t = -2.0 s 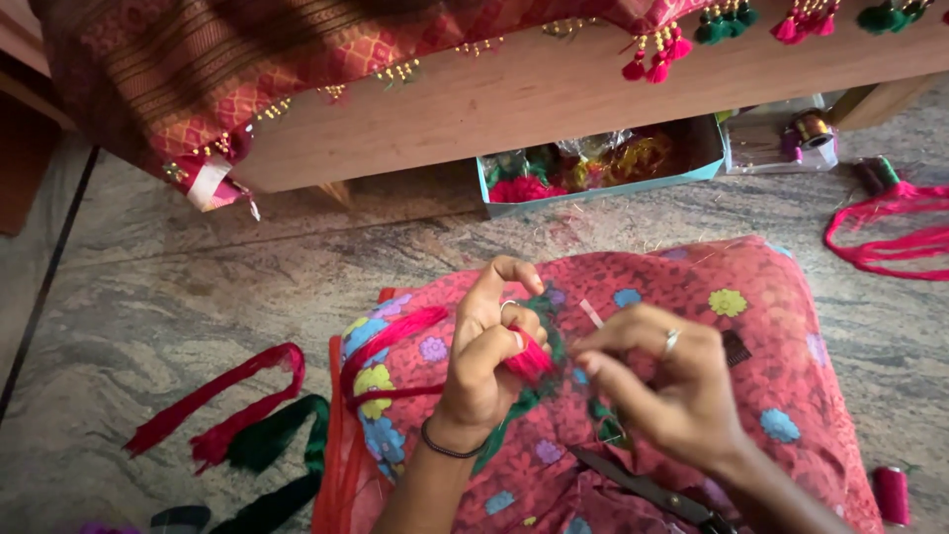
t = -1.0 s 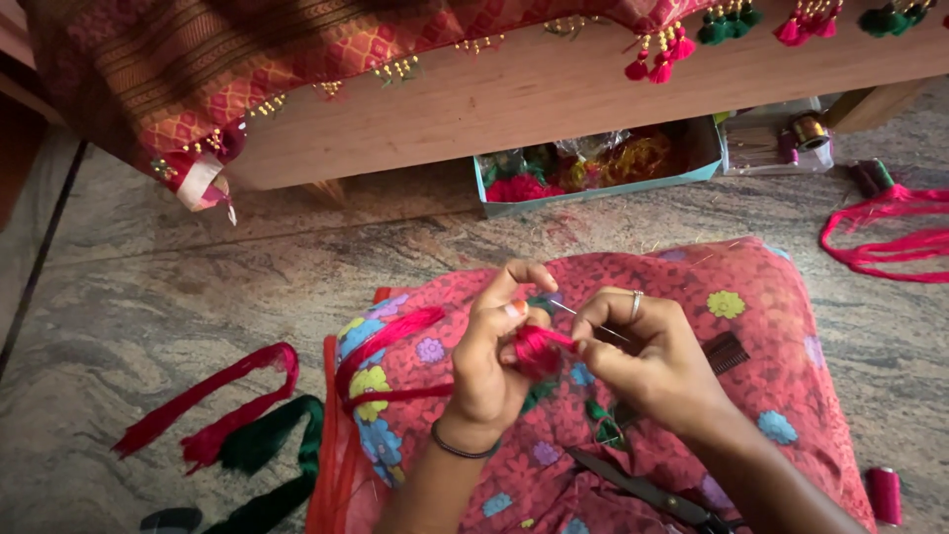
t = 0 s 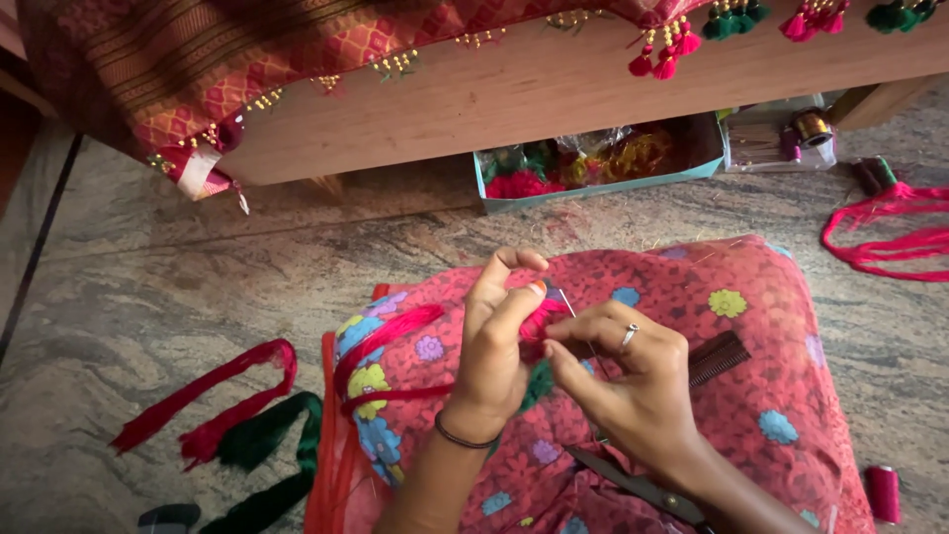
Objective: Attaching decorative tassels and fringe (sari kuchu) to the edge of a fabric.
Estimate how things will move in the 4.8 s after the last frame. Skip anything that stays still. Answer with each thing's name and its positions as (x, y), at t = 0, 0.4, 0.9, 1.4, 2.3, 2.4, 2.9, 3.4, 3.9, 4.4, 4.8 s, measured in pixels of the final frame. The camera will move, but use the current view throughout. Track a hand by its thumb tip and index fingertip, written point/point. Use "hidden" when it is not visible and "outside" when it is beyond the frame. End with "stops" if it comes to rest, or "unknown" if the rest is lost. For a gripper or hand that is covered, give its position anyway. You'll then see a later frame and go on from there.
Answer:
red silk thread bundle: (537, 326) (549, 335) (546, 336) (579, 361) (556, 341) (554, 341) (563, 336) (571, 331) (554, 328) (556, 329) (544, 329)
thin metal crochet needle: (571, 309) (576, 310) (604, 270) (622, 283) (653, 303) (634, 309) (660, 333) (671, 327) (639, 328) (630, 333) (589, 327)
left hand: (536, 289)/(537, 265) (550, 293)/(547, 266) (538, 268)/(562, 255) (612, 377)/(604, 351) (597, 326)/(601, 311) (597, 327)/(601, 325) (601, 327)/(604, 323) (608, 322)/(612, 318) (586, 309)/(591, 302) (573, 308)/(584, 311) (565, 309)/(576, 309)
right hand: (554, 350)/(554, 330) (584, 354)/(584, 349) (592, 344)/(583, 294) (612, 362)/(599, 374) (673, 315)/(660, 301) (654, 326)/(644, 316) (650, 338)/(659, 347) (657, 334)/(667, 342) (626, 328)/(636, 335) (615, 331)/(618, 334) (603, 346)/(601, 336)

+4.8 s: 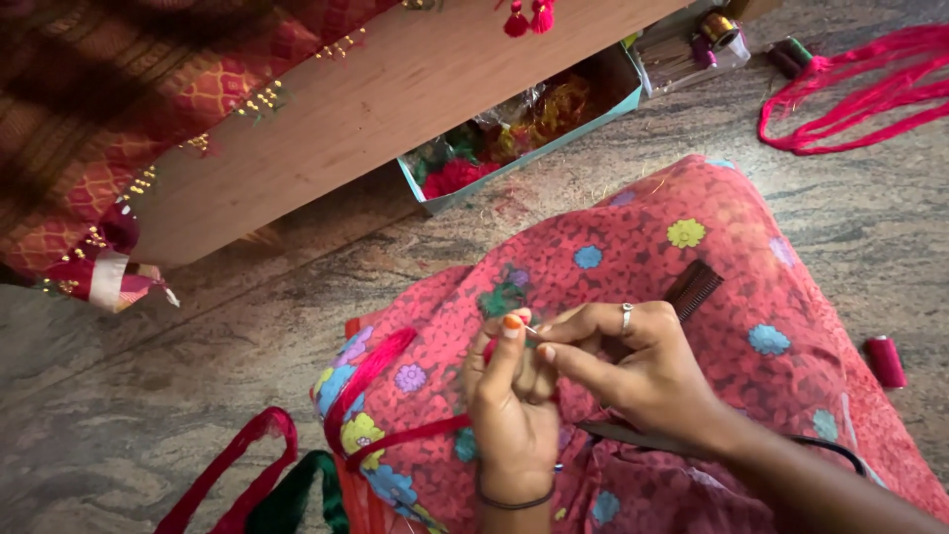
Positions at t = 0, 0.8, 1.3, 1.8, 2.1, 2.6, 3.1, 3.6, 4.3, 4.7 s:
red silk thread bundle: (491, 352) (534, 345) (532, 365) (511, 338) (513, 335) (523, 340) (552, 273) (530, 290) (519, 263) (527, 244)
thin metal crochet needle: (537, 335) (568, 337) hidden hidden hidden hidden hidden hidden (585, 212) (640, 68)
left hand: (507, 323)/(518, 321) (505, 345)/(535, 325) (566, 367)/(548, 342) (533, 322)/(539, 323) (525, 323)/(513, 305) (559, 340)/(527, 322) (535, 280)/(539, 282) (529, 298)/(521, 295) (535, 360)/(526, 385) (433, 419)/(436, 411)
right hand: (556, 351)/(551, 340) (577, 328)/(568, 332) (580, 333)/(572, 337) (553, 338)/(536, 312) (559, 313)/(553, 315) (556, 309)/(555, 315) (565, 293)/(569, 315) (561, 307)/(566, 301) (589, 214)/(601, 224) (639, 70)/(660, 81)

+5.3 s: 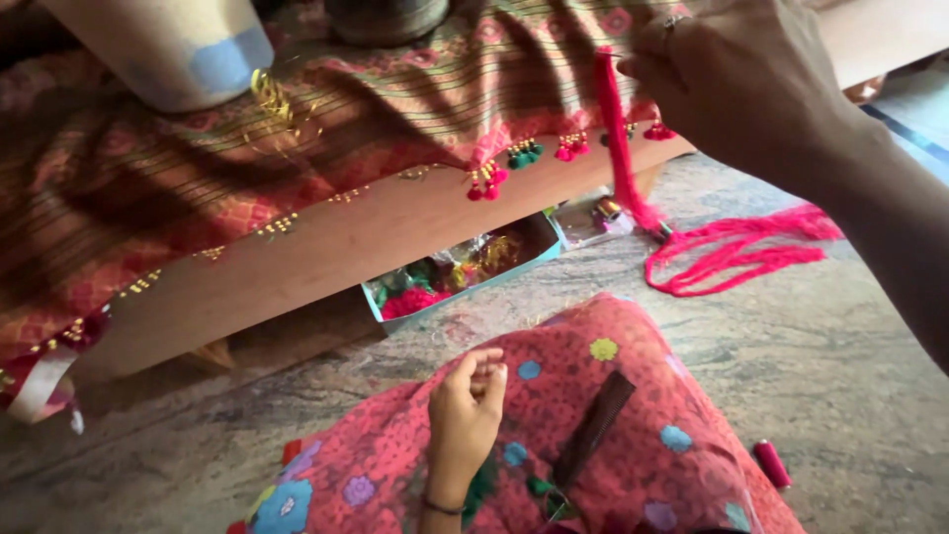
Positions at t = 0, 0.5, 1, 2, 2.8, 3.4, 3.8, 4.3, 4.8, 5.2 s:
red silk thread bundle: (618, 148) (612, 323) (727, 176) (579, 353) (578, 341) (577, 334) (574, 332) (570, 324) (576, 337) (560, 357)
thin metal crochet needle: (617, 56) (648, 207) outside hidden (510, 363) hidden hidden hidden hidden (462, 393)
dark brown comb: (595, 426) (595, 426) (601, 386) (630, 315) (584, 339) (548, 365) (577, 320) (573, 325) (664, 269) (615, 296)
left hand: (502, 366)/(498, 355) (599, 239)/(603, 207) outside (492, 377)/(503, 372) (504, 368)/(509, 365) (508, 365)/(518, 373) (508, 362)/(521, 372) (519, 361)/(527, 367) (507, 365)/(514, 368) (458, 398)/(460, 396)
right hand: (624, 64)/(648, 72) (627, 220)/(654, 201) (576, 450)/(568, 427) (668, 377)/(631, 344) (612, 370)/(570, 328) (601, 400)/(565, 351) (602, 370)/(585, 320) (610, 362)/(584, 328) (662, 321)/(653, 281) (661, 338)/(649, 299)

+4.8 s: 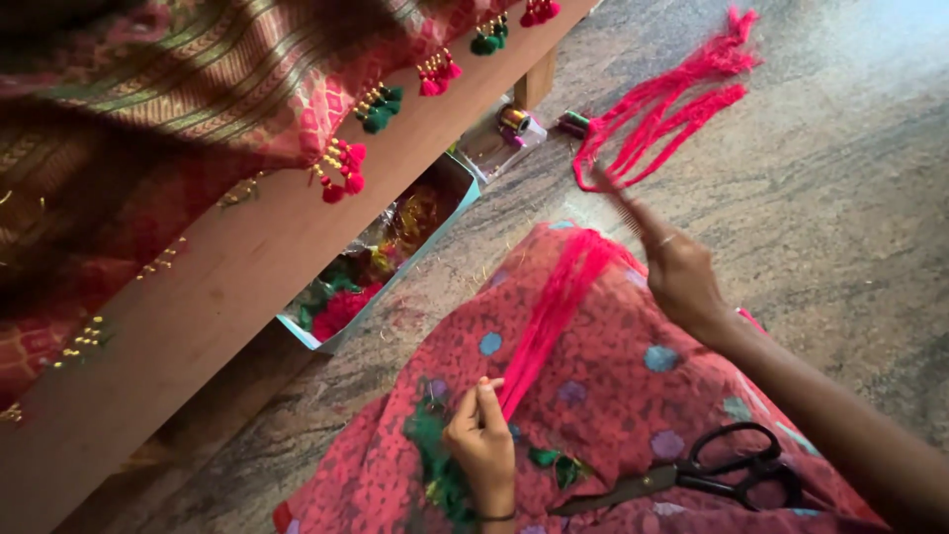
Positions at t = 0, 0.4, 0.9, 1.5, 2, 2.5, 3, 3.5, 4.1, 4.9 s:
red silk thread bundle: (550, 317) (540, 338) (530, 333) (531, 339) (523, 347) (525, 352) (555, 298) (541, 336) (541, 335) (540, 346)
thin metal crochet needle: hidden (448, 424) (454, 434) (454, 439) (454, 444) (452, 454) hidden hidden hidden (488, 455)
dark brown comb: (623, 205) (577, 252) (571, 234) (562, 281) (555, 305) (566, 302) (652, 138) (555, 299) (566, 282) (552, 270)
left hand: (483, 384)/(494, 380) (445, 433)/(447, 427) (457, 437)/(450, 441) (461, 440)/(457, 456) (455, 444)/(451, 442) (455, 450)/(453, 450) (494, 393)/(489, 381) (490, 403)/(482, 388) (465, 430)/(460, 420) (487, 433)/(484, 426)
right hand: (639, 262)/(614, 219) (643, 277)/(615, 237) (616, 251)/(595, 216) (628, 273)/(586, 249) (587, 330)/(561, 312) (608, 303)/(571, 282) (667, 180)/(659, 161) (618, 275)/(593, 259) (625, 280)/(598, 256) (600, 310)/(551, 275)

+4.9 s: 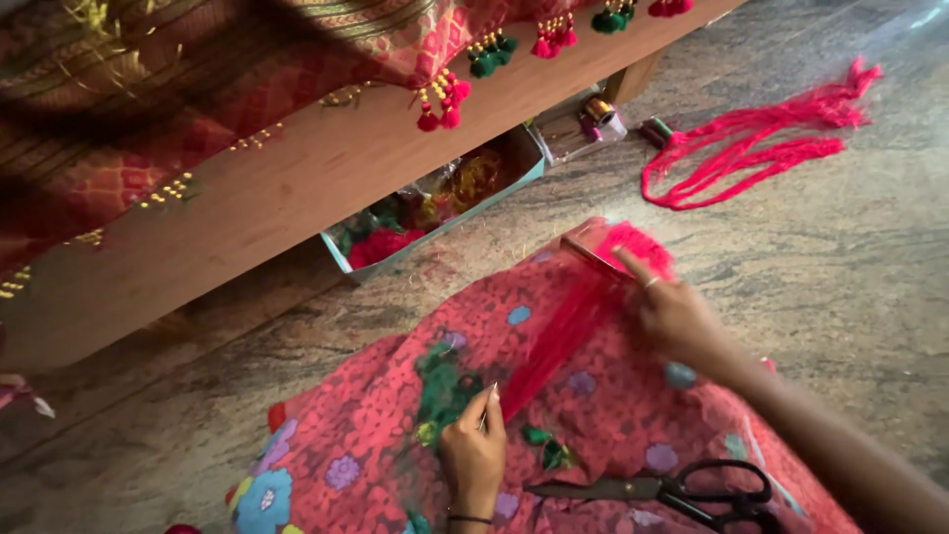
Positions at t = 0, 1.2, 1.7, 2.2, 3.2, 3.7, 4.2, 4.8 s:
red silk thread bundle: (564, 329) (566, 326) (563, 330) (554, 331) (551, 332) stops
dark brown comb: (599, 261) (691, 218) (673, 220) (644, 250) (633, 227) (600, 278) (582, 279) (607, 262)
left hand: (491, 392)/(490, 386) (474, 411)/(474, 399) (475, 431)/(468, 421) (469, 433)/(465, 422) (471, 437)/(467, 427) (472, 440)/(467, 430) (473, 443)/(468, 433) (474, 435)/(470, 427)
right hand: (633, 312)/(596, 265) (693, 252)/(699, 233) (675, 263)/(658, 205) (669, 255)/(655, 201) (651, 282)/(630, 246) (656, 287)/(630, 266) (638, 289)/(607, 247) (659, 268)/(617, 232)

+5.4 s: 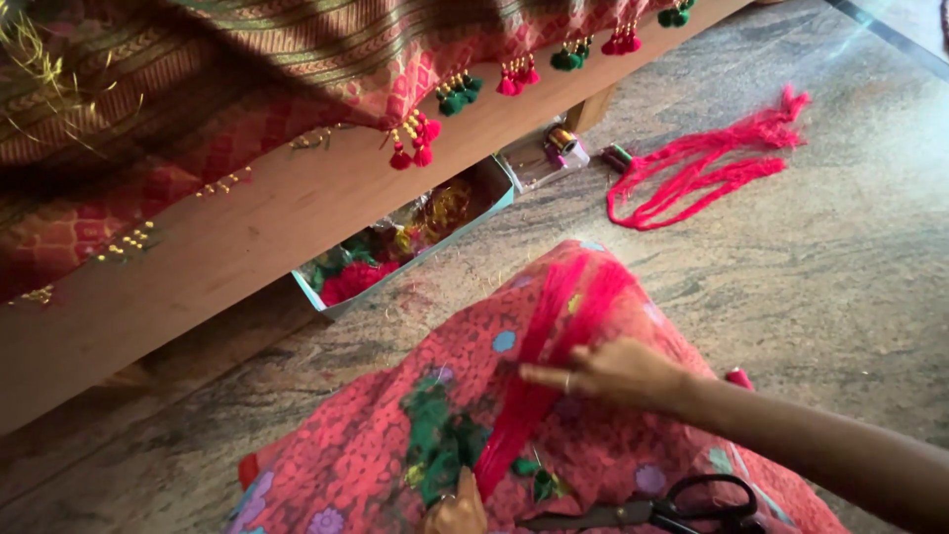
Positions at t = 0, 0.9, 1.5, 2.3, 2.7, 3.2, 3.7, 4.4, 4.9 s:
dark brown comb: (531, 371) (563, 307) (574, 307) (586, 294) (629, 276) (630, 304) (575, 335) (612, 286) (597, 278)
right hand: (591, 341)/(544, 335) (613, 316)/(569, 281) (627, 313)/(610, 289) (628, 298)/(598, 260) (647, 296)/(624, 261) (648, 329)/(617, 299) (599, 367)/(569, 345) (628, 310)/(613, 293) (631, 298)/(625, 284)

